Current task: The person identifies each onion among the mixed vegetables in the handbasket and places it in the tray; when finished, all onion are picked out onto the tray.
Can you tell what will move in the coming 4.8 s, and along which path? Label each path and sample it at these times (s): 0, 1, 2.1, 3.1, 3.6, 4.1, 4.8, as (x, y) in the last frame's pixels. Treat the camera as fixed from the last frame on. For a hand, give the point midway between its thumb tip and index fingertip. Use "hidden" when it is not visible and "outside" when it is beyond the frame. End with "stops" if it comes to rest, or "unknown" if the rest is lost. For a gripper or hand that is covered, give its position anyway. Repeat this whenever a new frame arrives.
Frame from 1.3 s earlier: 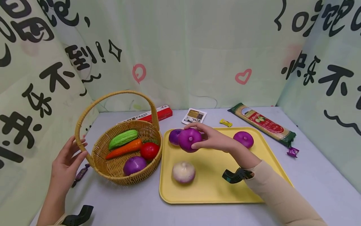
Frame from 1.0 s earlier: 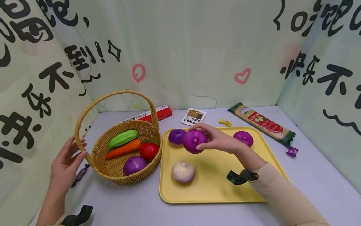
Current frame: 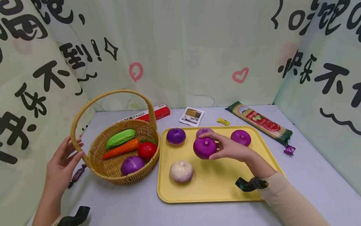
magenta onion: (205, 148) (210, 163) (209, 171) stops
right hand: (207, 146) (214, 163) (216, 167) (222, 154) (221, 147) (218, 145) (198, 139)

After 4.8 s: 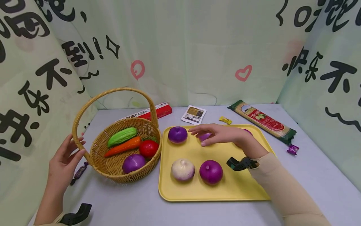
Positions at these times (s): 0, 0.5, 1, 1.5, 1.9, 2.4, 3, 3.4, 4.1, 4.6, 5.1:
right hand: (199, 138) (181, 132) (168, 132) (157, 134) (147, 137) (140, 142) (136, 148) (134, 152) (135, 163) (132, 163) (129, 167)

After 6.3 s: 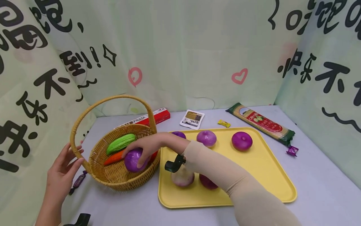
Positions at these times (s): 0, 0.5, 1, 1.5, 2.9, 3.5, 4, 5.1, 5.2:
large violet onion: (135, 160) (144, 156) (154, 153) (163, 151) (188, 146) (205, 146) (219, 147) (233, 152) (234, 152)
right hand: (136, 161) (145, 158) (156, 154) (164, 151) (188, 146) (206, 145) (219, 145) (234, 150) (236, 150)

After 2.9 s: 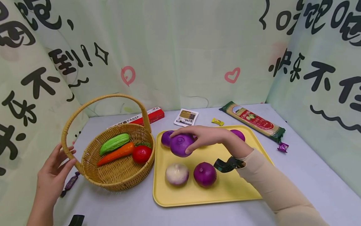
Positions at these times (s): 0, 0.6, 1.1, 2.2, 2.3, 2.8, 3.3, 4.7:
large violet onion: (182, 145) (198, 144) (213, 145) (226, 150) (228, 150) (234, 151) (239, 154) hidden
right hand: (183, 145) (200, 143) (212, 143) (227, 148) (229, 147) (235, 148) (240, 152) unknown

